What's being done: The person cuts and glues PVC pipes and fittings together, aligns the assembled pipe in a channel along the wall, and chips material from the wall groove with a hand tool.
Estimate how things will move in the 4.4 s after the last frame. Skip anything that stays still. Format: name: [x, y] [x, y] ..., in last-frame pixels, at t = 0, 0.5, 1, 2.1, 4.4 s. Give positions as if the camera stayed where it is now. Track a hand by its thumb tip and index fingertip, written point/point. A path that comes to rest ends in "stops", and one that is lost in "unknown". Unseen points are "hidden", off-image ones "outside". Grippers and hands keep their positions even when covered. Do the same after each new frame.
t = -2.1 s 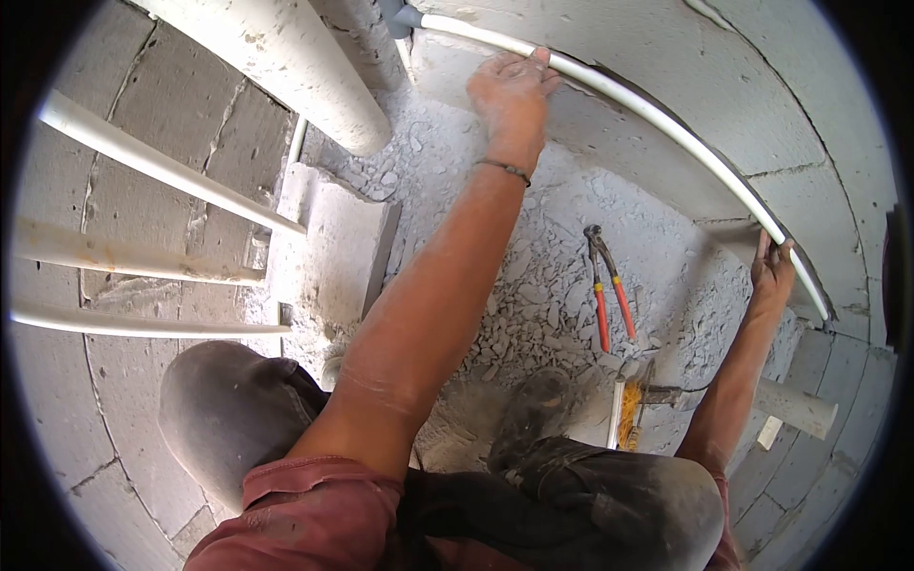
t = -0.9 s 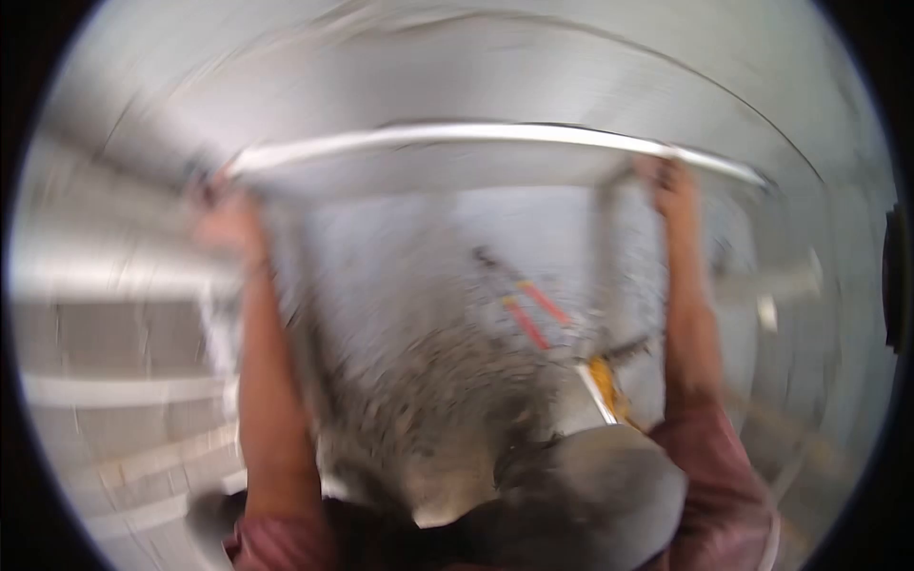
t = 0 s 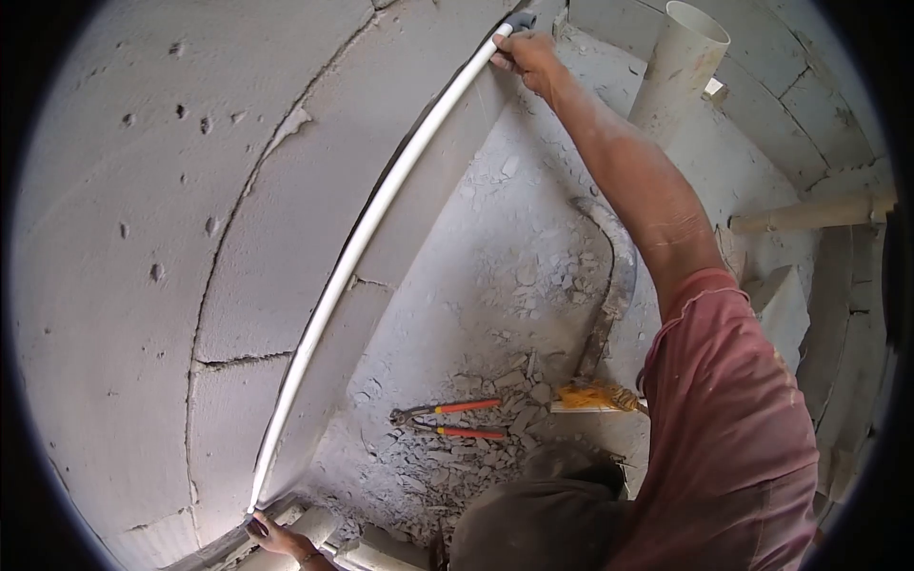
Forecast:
white PVC pipe with gray elbow fitting: [357, 246] [352, 285] [349, 266] [378, 206] [391, 194]
left hand: [254, 512]/[246, 517] [294, 470]/[284, 486] [285, 415]/[293, 420] [276, 416]/[296, 418] [273, 420]/[292, 421]
right hand: [495, 36]/[495, 41] [502, 34]/[500, 34] [509, 35]/[507, 29] [507, 24]/[513, 19] [528, 27]/[528, 30]

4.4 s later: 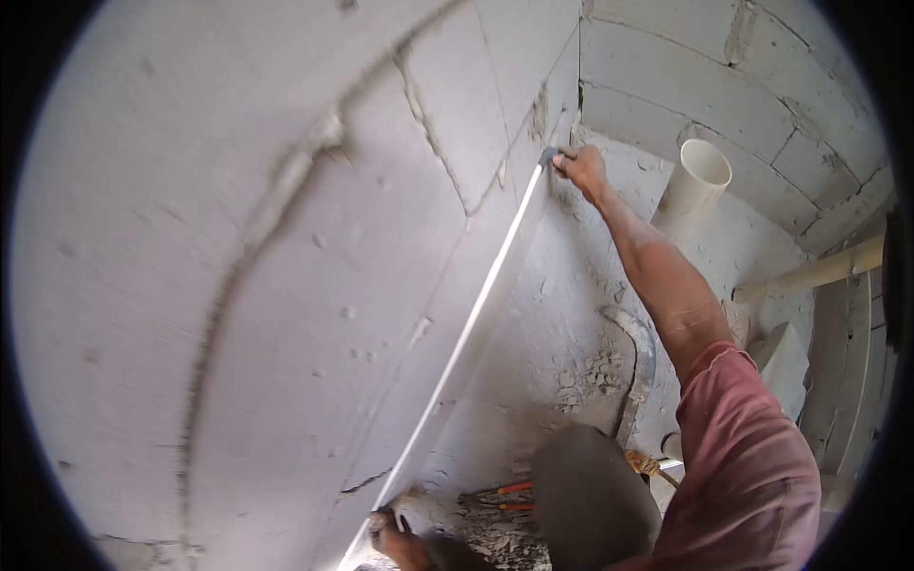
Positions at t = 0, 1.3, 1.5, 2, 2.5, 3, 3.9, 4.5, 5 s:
white PVC pipe with gray elbow fitting: [464, 340] [502, 265] [497, 269] [477, 300] [487, 290] [488, 290] [475, 345] [443, 392] [443, 392]
left hand: [366, 514]/[382, 513] [496, 258]/[505, 261] [495, 269]/[502, 269] [490, 269]/[497, 270] [491, 267]/[501, 268] [494, 261]/[510, 270] [453, 345]/[474, 342] [407, 531]/[422, 511] outside
right hand: [556, 159]/[556, 160] [559, 149]/[555, 147] [557, 152]/[553, 149] [568, 161]/[566, 155] [562, 164]/[558, 153] [575, 212]/[575, 196] [590, 319]/[586, 316] [583, 310]/[579, 306] [631, 392]/[641, 390]

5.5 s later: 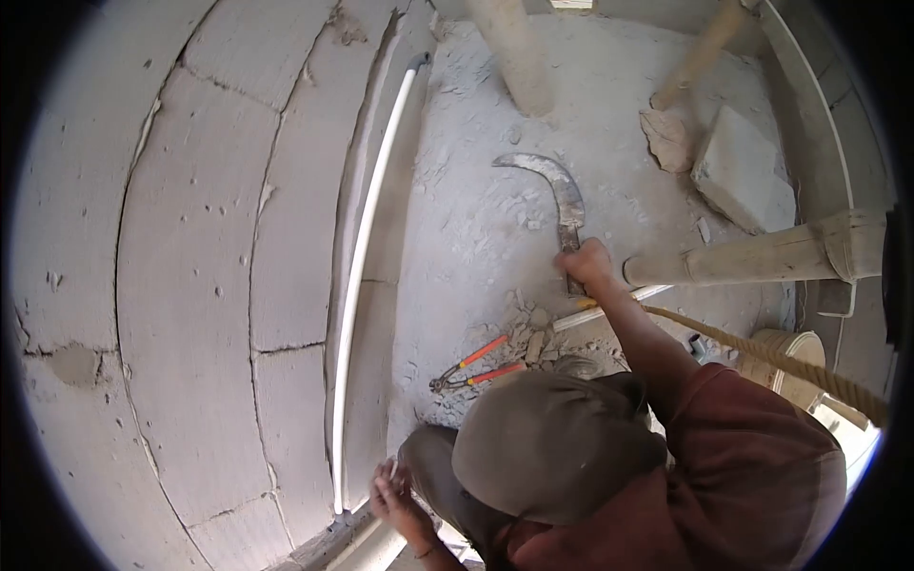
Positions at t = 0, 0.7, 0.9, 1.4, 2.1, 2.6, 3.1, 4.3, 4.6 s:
curved metal sickle: [568, 203] [436, 139] [398, 137] [385, 130] [382, 121] [373, 139] [376, 122] [396, 104] [408, 130]
left hand: [378, 482]/[380, 466] [128, 397]/[82, 364] [146, 368]/[89, 339] [163, 367]/[104, 325] [164, 368]/[99, 327] [159, 365]/[92, 324] [158, 366]/[92, 330] [158, 376]/[86, 337] [162, 369]/[93, 330]
right hand: [565, 257]/[583, 249] [445, 176]/[427, 199] [390, 178]/[393, 181] [384, 172]/[384, 181] [376, 157]/[376, 168] [369, 163]/[366, 180] [361, 153]/[357, 169] [382, 131]/[370, 152] [394, 160]/[388, 179]

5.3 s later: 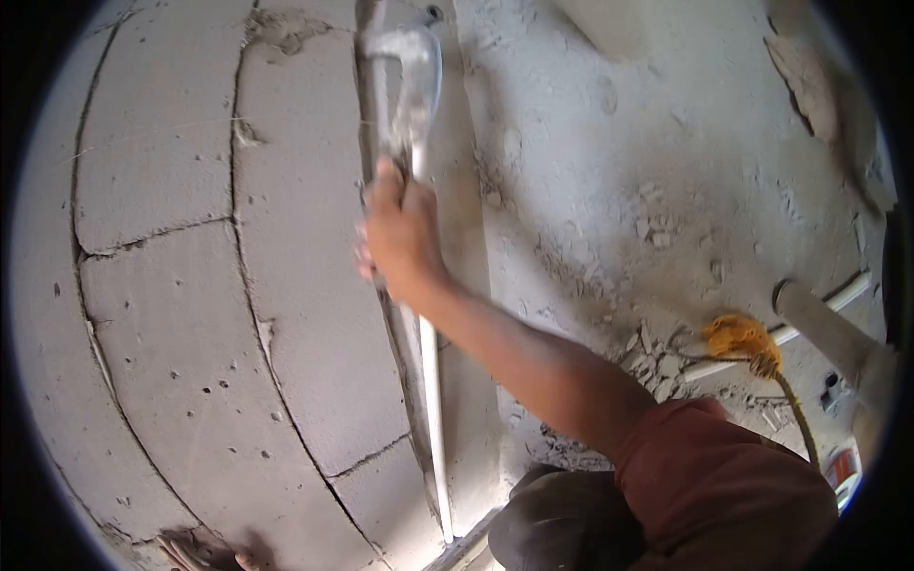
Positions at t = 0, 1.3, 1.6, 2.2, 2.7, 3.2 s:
curved metal sickle: [413, 111] [409, 83] [414, 117] [399, 117] [410, 118] [418, 105]
right hand: [385, 173]/[378, 211] [386, 147]/[371, 186] [394, 176]/[382, 219] [375, 168]/[380, 211] [371, 171]/[362, 208] [391, 152]/[380, 187]

